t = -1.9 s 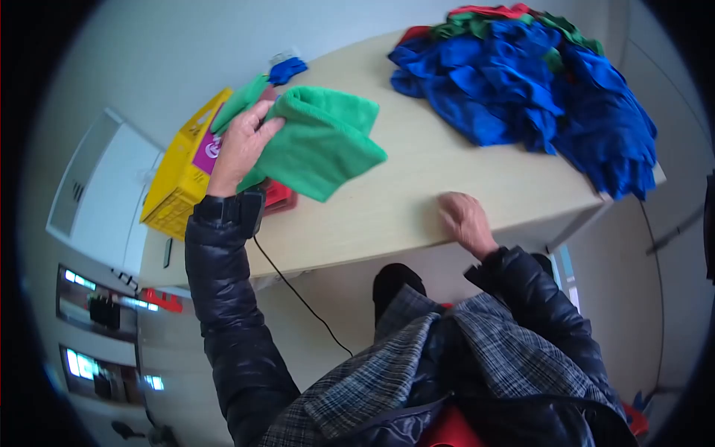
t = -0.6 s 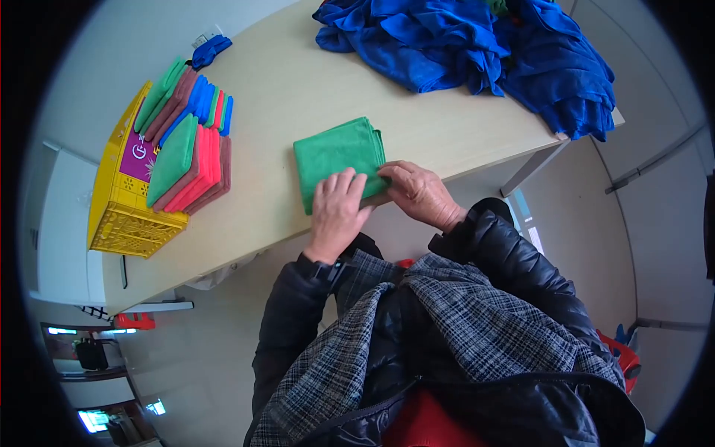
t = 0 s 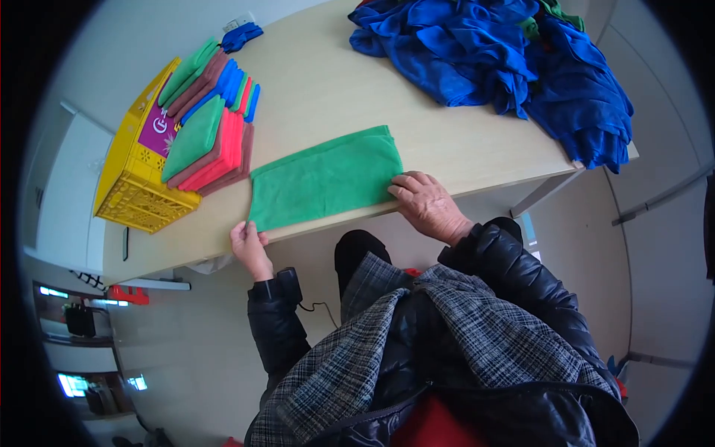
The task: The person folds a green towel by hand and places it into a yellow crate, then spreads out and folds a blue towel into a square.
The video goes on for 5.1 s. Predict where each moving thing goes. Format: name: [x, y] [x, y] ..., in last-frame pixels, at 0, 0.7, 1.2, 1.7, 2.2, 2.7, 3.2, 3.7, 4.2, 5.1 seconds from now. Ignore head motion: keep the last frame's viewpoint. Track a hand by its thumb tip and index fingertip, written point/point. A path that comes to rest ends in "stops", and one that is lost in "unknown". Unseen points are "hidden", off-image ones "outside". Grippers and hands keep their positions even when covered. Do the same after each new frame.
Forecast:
green towel: [324, 179] [317, 189] [320, 184] [324, 182] [324, 184] [321, 185] [320, 185] [312, 186] [300, 187] [358, 170]
left hand: [251, 219]/[248, 219] [300, 219]/[286, 200] [298, 188]/[283, 170] [264, 185]/[250, 174] [265, 184]/[254, 180] [259, 186]/[252, 189] [257, 185]/[247, 187] [259, 203]/[250, 206] [234, 193]/[241, 187] [384, 161]/[373, 167]
right hand: [403, 204]/[394, 189] [401, 205]/[394, 195] [366, 184]/[358, 156] [377, 146]/[370, 136] [377, 147]/[374, 137] [377, 149]/[376, 138] [376, 151]/[375, 138] [311, 223]/[313, 179] [313, 231]/[308, 184] [342, 249]/[329, 234]

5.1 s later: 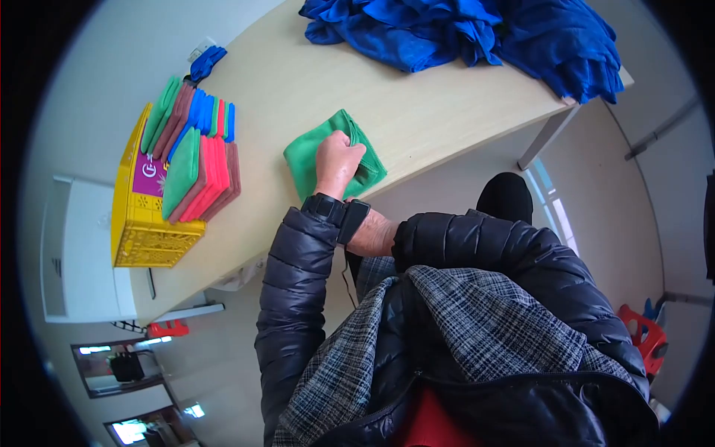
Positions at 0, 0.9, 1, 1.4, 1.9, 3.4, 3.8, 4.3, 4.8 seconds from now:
green towel: [333, 161] [338, 158] [338, 157] [325, 149] [317, 163] [323, 163] [323, 164] [330, 152] [323, 166]
left hand: [357, 145]/[347, 153] [331, 180]/[327, 157] [334, 180]/[327, 156] [336, 182]/[320, 159] [305, 167]/[288, 154] [323, 175]/[302, 162] [346, 199]/[325, 176] [353, 213]/[330, 189] [342, 213]/[325, 191]
right hand: [336, 241]/[321, 230] [346, 240]/[329, 220] [345, 245]/[329, 225] [324, 178]/[323, 151] [324, 177]/[323, 146] [339, 168]/[331, 142] [345, 164]/[339, 140] [321, 202]/[311, 178] unknown

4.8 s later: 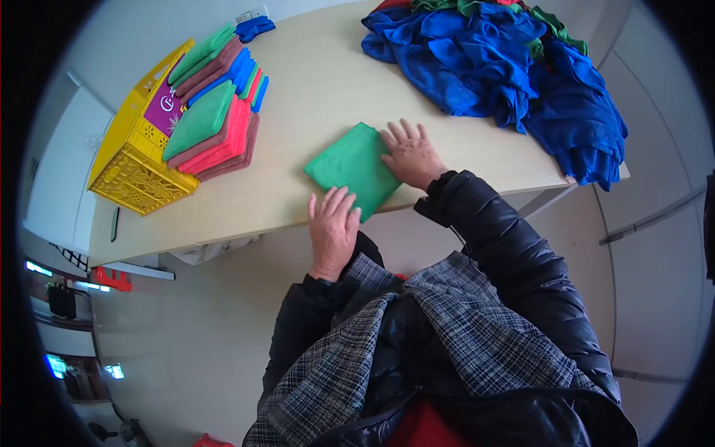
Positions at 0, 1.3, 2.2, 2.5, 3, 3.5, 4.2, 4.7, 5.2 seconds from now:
green towel: [355, 168] [342, 189] [175, 142] [170, 96] [179, 100] [181, 104] [185, 106] [186, 114] [183, 118]
left hand: [358, 217]/[348, 192] [323, 230]/[324, 221] [142, 147]/[158, 137] [145, 100]/[160, 94] [155, 105]/[170, 99] [154, 109]/[170, 102] [164, 107]/[180, 100] [179, 128]/[191, 134] [218, 84]/[210, 76]

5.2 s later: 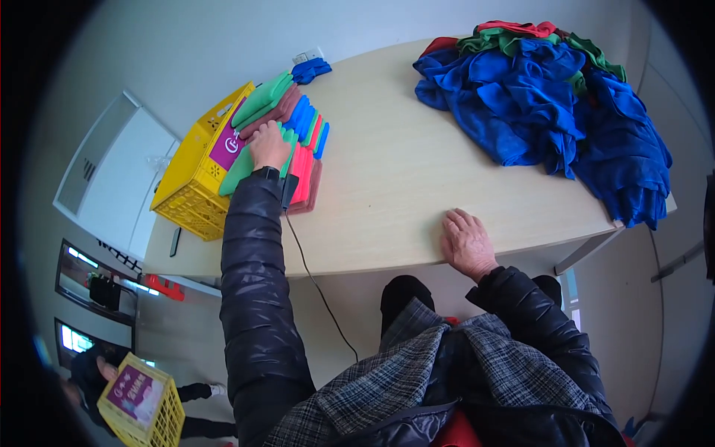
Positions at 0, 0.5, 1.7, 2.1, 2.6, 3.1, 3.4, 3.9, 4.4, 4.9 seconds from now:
blue towel: hidden [555, 86] [542, 78] [533, 78] [395, 144] [422, 233] [402, 251] [409, 241] [430, 235] [440, 198]
left hand: [280, 136]/[271, 128] [284, 137]/[275, 131] [401, 235]/[393, 241] [401, 236]/[393, 241] [397, 239]/[388, 236] [381, 255]/[377, 244] [380, 270]/[379, 261] [401, 275]/[399, 262] [387, 244]/[379, 236] [349, 180]/[348, 177]
right hand: [446, 238]/[447, 220] [447, 240]/[452, 224] [561, 99]/[568, 98] [546, 75]/[550, 69] [405, 27]/[398, 35] [500, 161]/[502, 162] [417, 225]/[413, 213] [383, 213]/[386, 205] [452, 178]/[442, 183] [482, 126]/[475, 124]

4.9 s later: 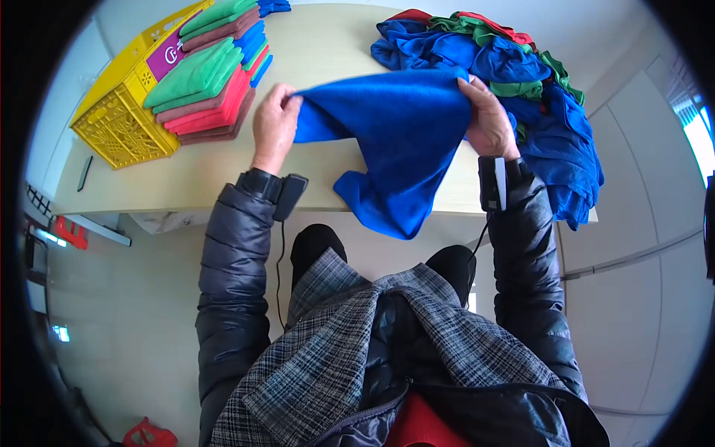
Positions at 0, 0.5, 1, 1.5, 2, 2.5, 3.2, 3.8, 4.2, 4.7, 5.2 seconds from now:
blue towel: [397, 134] [367, 166] [355, 142] [325, 122] [319, 136] [368, 81] [375, 166] [371, 177] [380, 189] [374, 188] [382, 171]
left hand: [296, 102]/[295, 99] [354, 99]/[353, 93] [273, 13]/[271, 20] [172, 6]/[177, 6] [155, 42]/[163, 42] [157, 25]/[164, 21] [208, 209]/[211, 204] [343, 143]/[340, 125] [369, 154]/[367, 144] [366, 150]/[367, 144] [369, 252]/[361, 246]
right hand: [458, 81]/[450, 78] [357, 124]/[353, 116] [397, 193]/[397, 184] [469, 182]/[470, 177] [482, 184]/[482, 181] [585, 104]/[586, 101] [510, 215]/[506, 210] [408, 159]/[400, 149] [382, 164]/[381, 148] [378, 160]/[371, 142] [405, 108]/[404, 98]

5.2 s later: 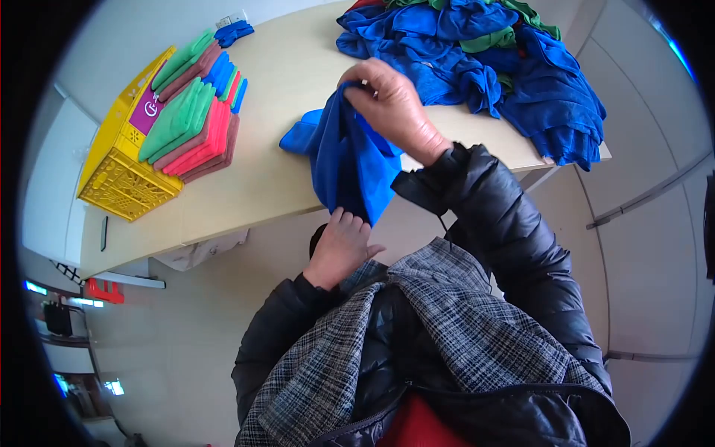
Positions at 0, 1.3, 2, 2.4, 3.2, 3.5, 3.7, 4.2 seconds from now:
blue towel: [352, 156] [351, 105] [391, 31] [358, 127] [344, 152] stops
left hand: [368, 237]/[358, 233] [177, 138]/[169, 134] [237, 3]/outside [246, 134]/[251, 121] [295, 225]/[295, 219] [292, 228]/[293, 221] stops
right hand: [349, 92]/[346, 83] outside outside [312, 193]/[304, 186] [419, 168]/[411, 157] [435, 161]/[428, 154] [434, 158]/[429, 155] [442, 166]/[436, 162]

